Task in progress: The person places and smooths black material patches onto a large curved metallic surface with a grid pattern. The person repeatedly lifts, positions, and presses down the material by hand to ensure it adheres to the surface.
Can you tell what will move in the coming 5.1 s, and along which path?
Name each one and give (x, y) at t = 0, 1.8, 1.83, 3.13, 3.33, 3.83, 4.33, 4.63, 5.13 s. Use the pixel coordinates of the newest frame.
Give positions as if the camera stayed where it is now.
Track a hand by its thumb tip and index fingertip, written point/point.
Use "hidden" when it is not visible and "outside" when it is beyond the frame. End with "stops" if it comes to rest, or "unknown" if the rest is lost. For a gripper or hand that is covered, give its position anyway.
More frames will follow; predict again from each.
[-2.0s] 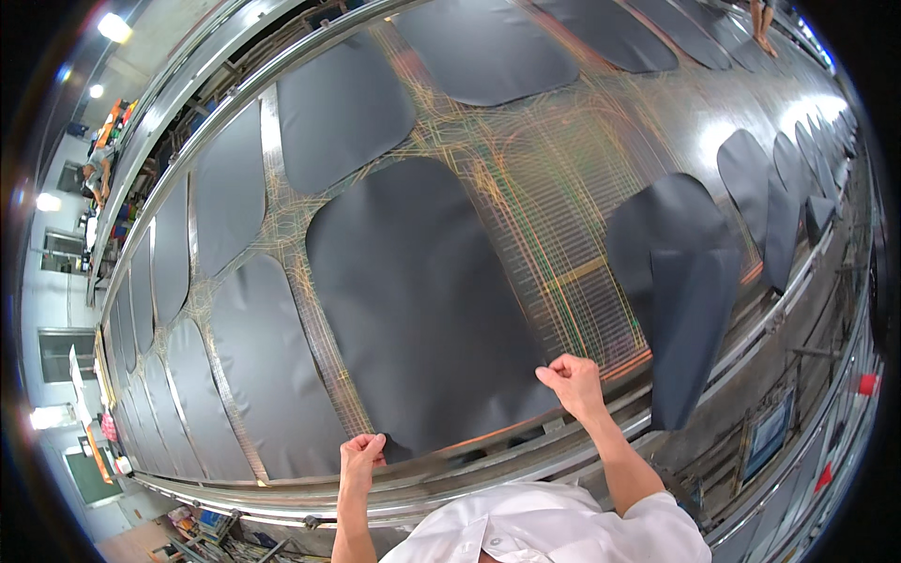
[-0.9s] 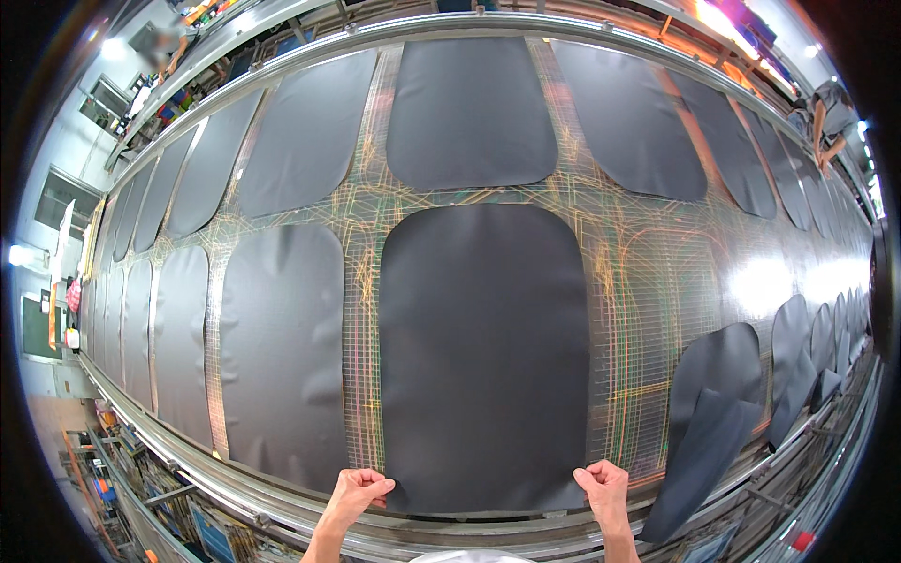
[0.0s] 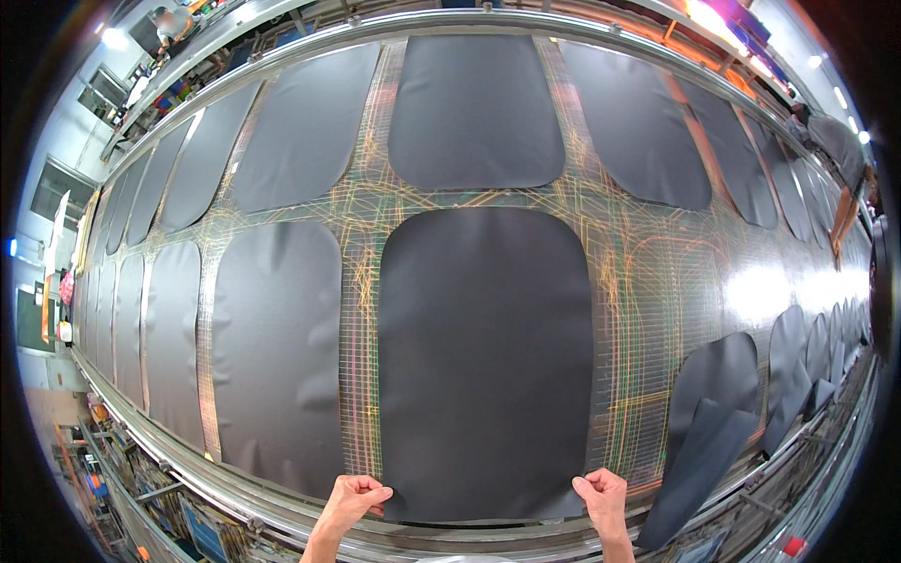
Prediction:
black rounded material patch: (486, 362) (543, 425) (546, 425) (498, 378) (493, 367) (510, 404) (529, 432) stops
left hand: (389, 489)/(385, 496) (371, 480)/(367, 485) (370, 479)/(366, 484) (481, 343)/(476, 293) (450, 242)/(434, 204) (462, 430)/(458, 390) (429, 483)/(429, 452) (441, 486)/(437, 448) (564, 518)/(561, 510)
right hand: (577, 480)/(583, 487) (561, 483)/(561, 490) (561, 483)/(560, 489) (496, 274)/(502, 236) (523, 244)/(540, 210) (455, 519)/(454, 487) unknown

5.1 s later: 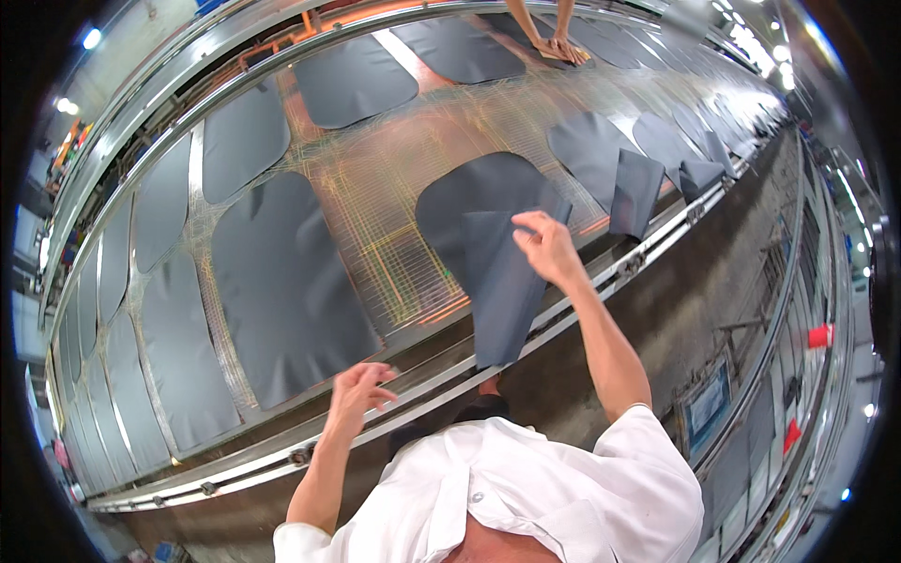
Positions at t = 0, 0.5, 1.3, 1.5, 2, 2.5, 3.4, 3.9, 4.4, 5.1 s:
black rounded material patch: (490, 239) (493, 240) (530, 259) (521, 248) (524, 222) (525, 199) (434, 73) (423, 75) (386, 15) (416, 181)
left hand: (374, 366)/(384, 368) (506, 338)/(502, 327) (524, 333)/(521, 344) (524, 330)/(521, 364) (475, 324)/(485, 323) (423, 258)/(439, 263) (307, 59)/(321, 60) (290, 35)/(304, 26) outside (369, 253)/(371, 260)
right hand: (509, 242)/(509, 223) (522, 204)/(519, 209) (632, 274)/(636, 276) (614, 191)/(616, 200) (599, 160)/(605, 171) (622, 130)/(623, 141) outside outside unknown

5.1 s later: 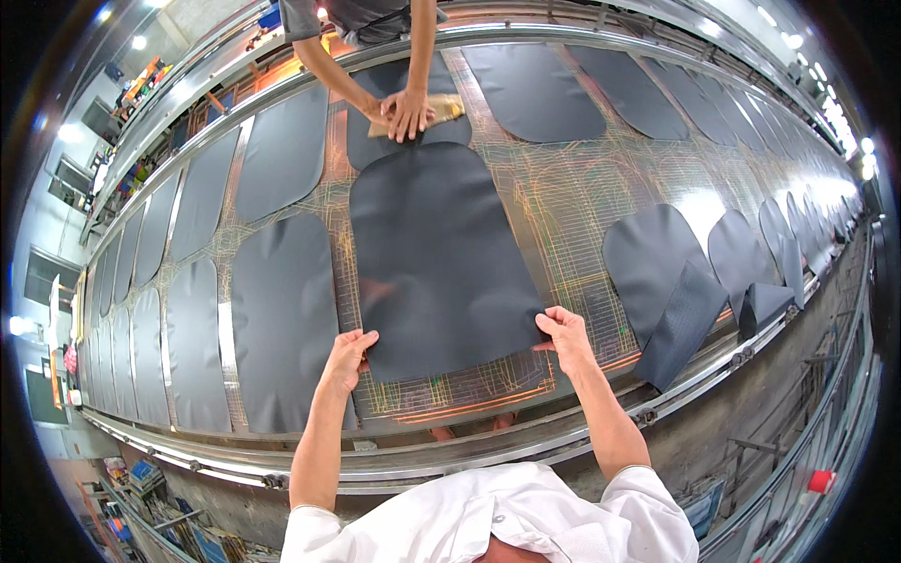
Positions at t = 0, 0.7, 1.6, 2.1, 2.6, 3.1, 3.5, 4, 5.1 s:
black rounded material patch: (439, 265) (441, 285) (443, 290) (447, 290) (449, 290) (448, 292) stops
left hand: (374, 332)/(373, 341) (379, 369)/(372, 382) (386, 397)/(386, 406) (392, 406)/(393, 414) (394, 411)/(394, 421) stops
right hand: (538, 315)/(537, 317) (536, 350)/(536, 352) (544, 368)/(544, 374) (550, 373)/(554, 381) (556, 379)/(559, 389) (556, 381)/(561, 390) stops

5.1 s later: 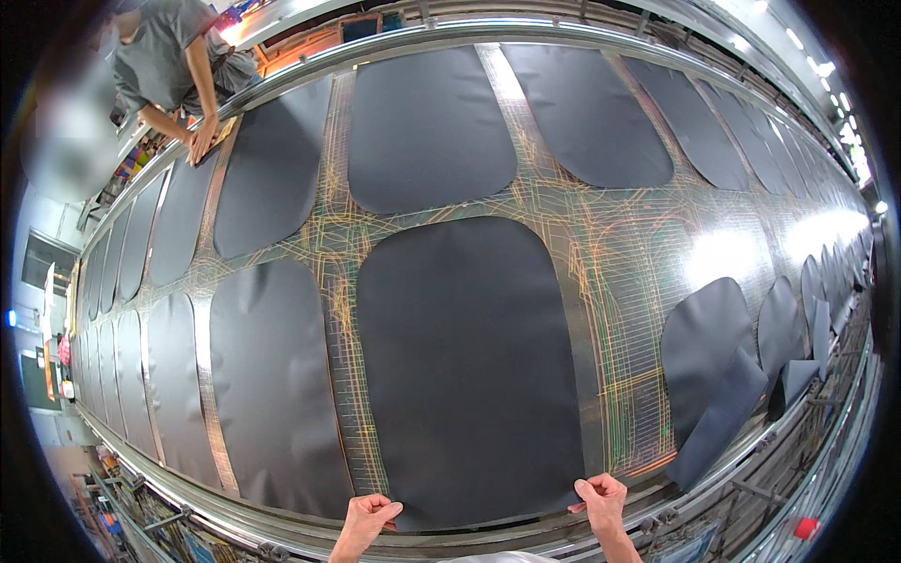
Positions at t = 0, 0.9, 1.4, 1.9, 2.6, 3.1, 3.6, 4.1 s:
left hand: (399, 504)/(396, 513) (403, 504)/(399, 513) (403, 506)/(399, 513) (399, 511)/(399, 521) (384, 505)/(384, 513) (389, 507)/(389, 515) (391, 507)/(391, 517) (384, 258)/(376, 229)
right hand: (580, 482)/(582, 489) (581, 480)/(583, 488) (583, 480)/(585, 488) (572, 486)/(574, 494) (564, 487)/(565, 497) (564, 486)/(566, 498) (582, 475)/(587, 480) (506, 236)/(504, 211)

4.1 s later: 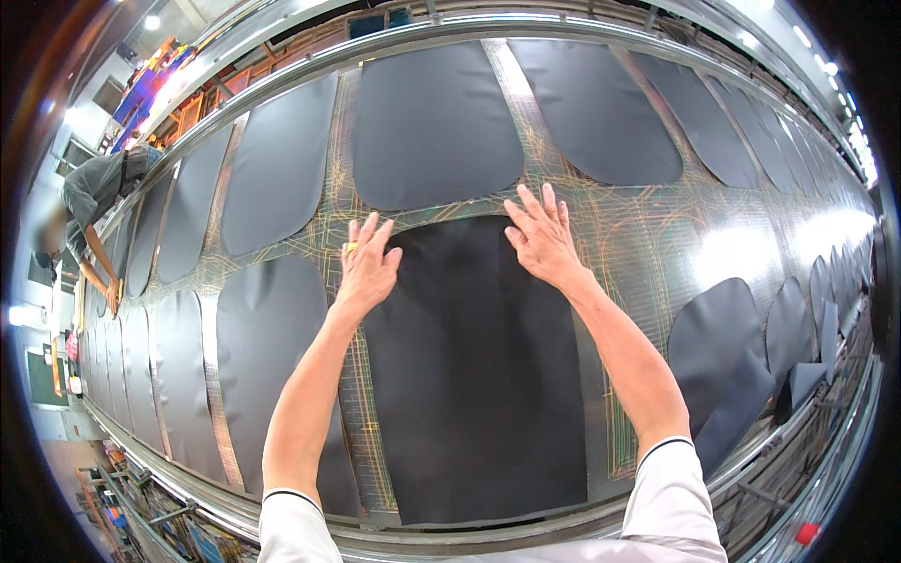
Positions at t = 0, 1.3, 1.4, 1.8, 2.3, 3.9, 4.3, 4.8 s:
black rounded material patch: (476, 369) (473, 360) (473, 361) (472, 366) (481, 365) (501, 407) stops
left hand: (393, 254)/(385, 225) (407, 238)/(400, 238) (406, 238)/(399, 238) (392, 231)/(382, 217) (481, 364)/(485, 312) (500, 462)/(488, 426) (497, 499)/(499, 462) (626, 483)/(625, 480)
right hand: (515, 234)/(513, 207) (513, 217)/(517, 222) (512, 218)/(517, 223) (483, 254)/(486, 218) (464, 298)/(448, 264) (514, 528)/(553, 492) (519, 523)/(553, 492) (773, 359)/(767, 351)

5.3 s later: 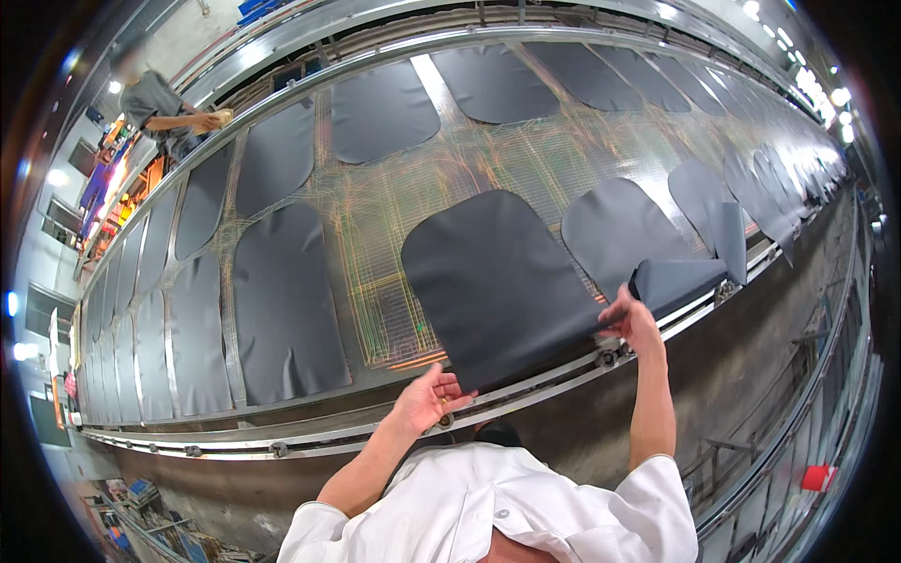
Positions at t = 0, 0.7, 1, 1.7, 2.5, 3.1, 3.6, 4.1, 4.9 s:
black rounded material patch: (500, 289) (491, 292) (471, 271) (451, 222) (393, 141) (410, 196) (419, 248) (420, 261) (420, 264)
left hand: (434, 362)/(457, 377) (483, 379)/(484, 384) (454, 366)/(470, 379) (258, 292)/(275, 270) (241, 109)/(250, 111) (306, 240)/(302, 251) (358, 321)/(355, 331) (362, 333)/(360, 342) (370, 354)/(367, 363)
right hand: (623, 283)/(609, 306) (578, 238)/(577, 248) (548, 194)/(551, 203) (574, 90)/(573, 83) (502, 32)/(502, 34) (499, 181)/(500, 189) (504, 287)/(506, 290) (511, 303)/(513, 310) (521, 311)/(523, 320)

